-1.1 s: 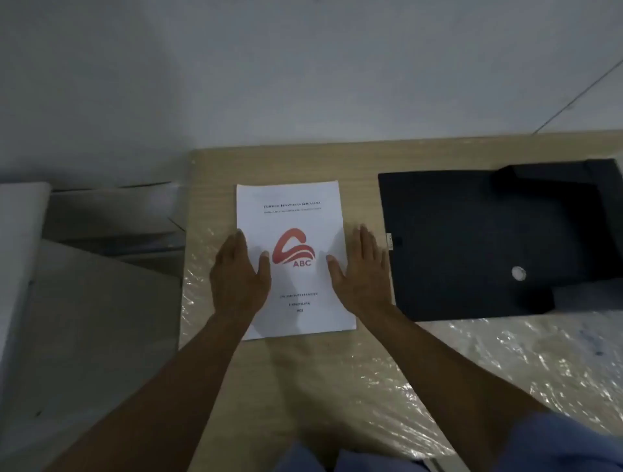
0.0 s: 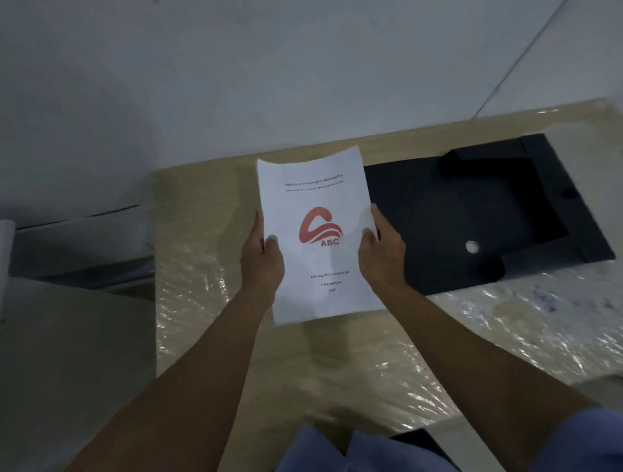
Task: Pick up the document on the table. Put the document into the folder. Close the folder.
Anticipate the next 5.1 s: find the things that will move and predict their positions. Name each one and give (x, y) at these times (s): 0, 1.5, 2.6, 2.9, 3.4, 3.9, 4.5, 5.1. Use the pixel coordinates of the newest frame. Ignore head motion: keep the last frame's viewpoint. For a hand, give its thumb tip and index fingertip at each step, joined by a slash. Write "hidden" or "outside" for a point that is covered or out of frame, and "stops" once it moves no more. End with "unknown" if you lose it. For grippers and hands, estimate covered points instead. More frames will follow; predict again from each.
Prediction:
white document with red ABC logo: (321, 236) (436, 226) (512, 206) (526, 205) stops
black box folder: (477, 214) (477, 214) (477, 214) (477, 214) (477, 214) (474, 207) (497, 204) (583, 199)
left hand: (270, 238)/(261, 208) (393, 220)/(377, 199) (477, 209)/(458, 189) (495, 209)/(475, 188) (421, 249)/(378, 239) (419, 245)/(364, 244) (408, 214)/(391, 210) outside
right hand: (369, 229)/(373, 206) (551, 251)/(572, 225) (552, 264)/(574, 229) (550, 264)/(575, 228) (544, 266)/(569, 232) (546, 265)/(568, 231) (547, 260)/(570, 226) (569, 259)/(569, 226)

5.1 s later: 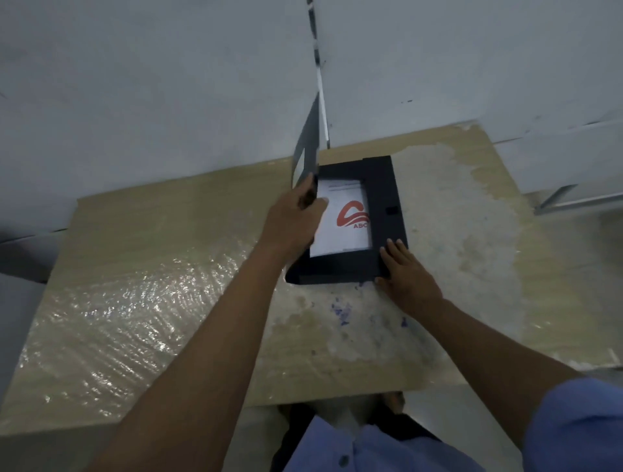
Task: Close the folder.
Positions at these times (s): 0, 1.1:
left hand: (327, 197)/(330, 178) (357, 243)/(336, 218)
right hand: (376, 276)/(385, 244) (367, 273)/(384, 227)

